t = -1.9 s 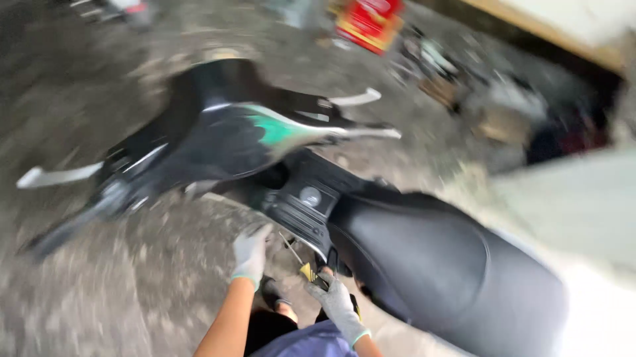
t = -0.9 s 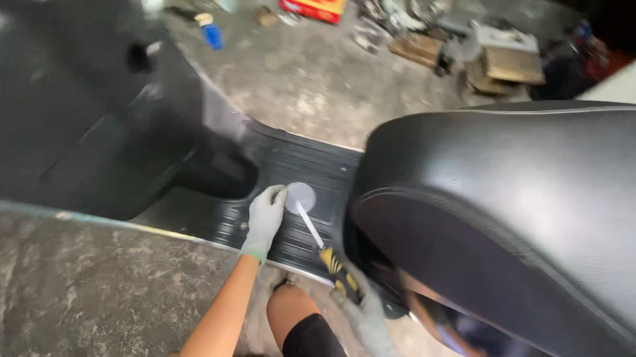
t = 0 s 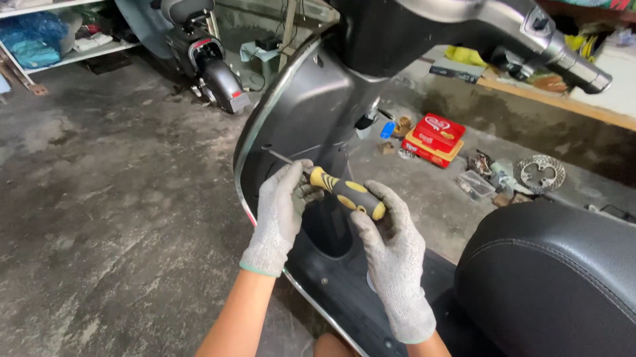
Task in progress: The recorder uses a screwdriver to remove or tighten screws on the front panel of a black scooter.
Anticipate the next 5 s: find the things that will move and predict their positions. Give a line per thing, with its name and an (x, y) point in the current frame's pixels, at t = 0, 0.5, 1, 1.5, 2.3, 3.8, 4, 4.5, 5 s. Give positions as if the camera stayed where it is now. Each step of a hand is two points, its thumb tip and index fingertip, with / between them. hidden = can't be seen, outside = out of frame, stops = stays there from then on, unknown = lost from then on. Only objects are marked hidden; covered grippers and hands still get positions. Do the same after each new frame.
yellow and black screwdriver: (328, 182) (324, 176) (318, 178) (315, 182) (312, 168) (308, 154) (308, 159) stops
left hand: (295, 166)/(309, 167) (290, 157)/(306, 159) (281, 160)/(297, 160) (279, 161)/(295, 161) (276, 155)/(287, 150) (294, 154)/(318, 148) (292, 163)/(326, 160) (291, 168)/(314, 157) (288, 164)/(321, 163)
right hand: (356, 217)/(373, 188) (352, 209)/(367, 179) (343, 210)/(360, 183) (340, 217)/(355, 191) (338, 170)/(327, 172) (344, 175)/(359, 174) (351, 197)/(338, 169) (335, 182)/(355, 186) (324, 215)/(328, 185)

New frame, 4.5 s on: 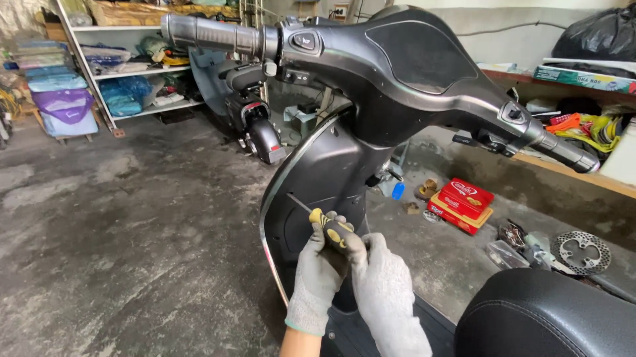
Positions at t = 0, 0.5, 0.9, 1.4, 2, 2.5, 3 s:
right hand: (348, 243)/(368, 247) (335, 271)/(341, 244) (344, 246)/(360, 235) (347, 249)/(376, 228) (360, 261)/(348, 239) (360, 247)/(377, 247) (338, 258)/(376, 224)

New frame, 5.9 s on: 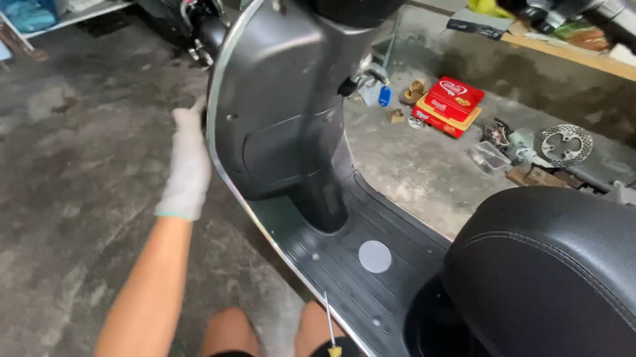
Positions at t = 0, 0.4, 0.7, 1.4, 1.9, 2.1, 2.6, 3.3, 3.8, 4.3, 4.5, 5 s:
yellow and black screwdriver: (335, 352) (314, 283) (273, 227) (269, 221) (269, 219) (268, 220) (268, 220) (268, 222) (276, 210) (276, 213) (274, 216) (274, 208)
left hand: (176, 108)/(207, 96) (249, 218)/(264, 213) (249, 201)/(259, 197) (246, 194)/(255, 191) (245, 193)/(254, 191) (246, 193)/(254, 192) (245, 194)/(254, 192) (243, 195)/(251, 193) (270, 208)/(286, 207) stops
right hand: (320, 336)/(317, 325) (324, 321)/(323, 301) (284, 255)/(287, 240) (278, 242)/(283, 229) (280, 242)/(284, 229) (279, 241)/(284, 230) (279, 241)/(283, 231) (282, 233)/(274, 245) (301, 237)/(286, 205) (307, 226)/(289, 252) (311, 219)/(287, 248) (290, 237)/(300, 209)

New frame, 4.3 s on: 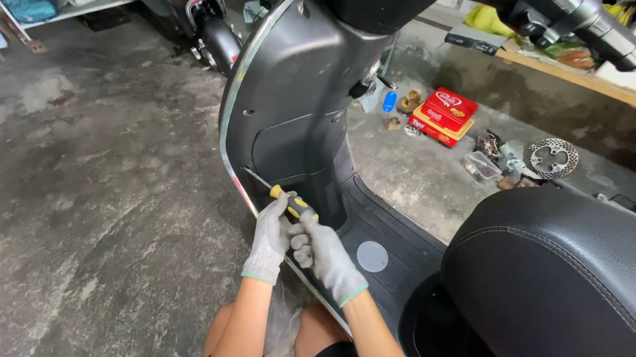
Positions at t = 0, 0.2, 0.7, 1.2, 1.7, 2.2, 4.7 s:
yellow and black screwdriver: (283, 196) (282, 198) (282, 191) (284, 191) (285, 193) (293, 195) (301, 188)
left hand: (280, 193)/(294, 195) (276, 194)/(291, 194) (276, 193)/(294, 194) (278, 194)/(297, 190) (282, 192)/(299, 195) (281, 193)/(300, 194) outside
right hand: (312, 209)/(294, 233) (317, 203)/(293, 229) (297, 218)/(307, 192) (319, 197)/(305, 227) (298, 217)/(314, 204) (308, 222)/(320, 209) (316, 220)/(325, 197)

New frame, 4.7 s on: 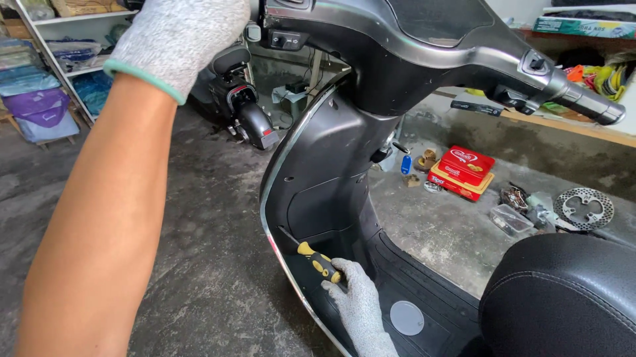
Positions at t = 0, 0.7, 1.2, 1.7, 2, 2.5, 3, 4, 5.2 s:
yellow and black screwdriver: (311, 255) (309, 268) (310, 263) (311, 257) (310, 260) (313, 263) (313, 261) (315, 259) (331, 350)
left hand: (233, 7)/(230, 11) (299, 264)/(315, 265) (303, 261)/(316, 257) (304, 250)/(316, 254) (304, 260)/(314, 253) (305, 254)/(314, 260) (305, 256)/(313, 258) (303, 253)/(316, 254) (327, 331)/(330, 331)
right hand: (326, 287)/(334, 263) (330, 303)/(324, 288) (344, 274)/(329, 293) (334, 285)/(332, 268) (340, 267)/(329, 283) (322, 286)/(338, 264) (326, 275)/(337, 267) (325, 284)/(334, 262) outside

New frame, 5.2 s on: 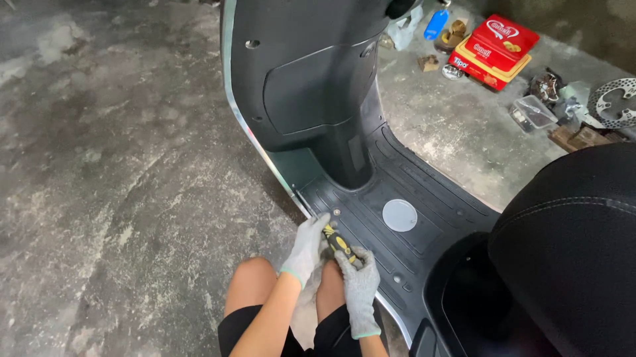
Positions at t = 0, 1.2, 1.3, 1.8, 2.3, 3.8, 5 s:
yellow and black screwdriver: (330, 234) (332, 226) (332, 226) (333, 226) (333, 224) (328, 214) (332, 216)
right hand: (339, 254)/(350, 251) (341, 242)/(352, 239) (341, 243)/(352, 239) (345, 241)/(353, 238) (355, 233)/(332, 245) (340, 223)/(340, 220) (349, 228)/(356, 219)

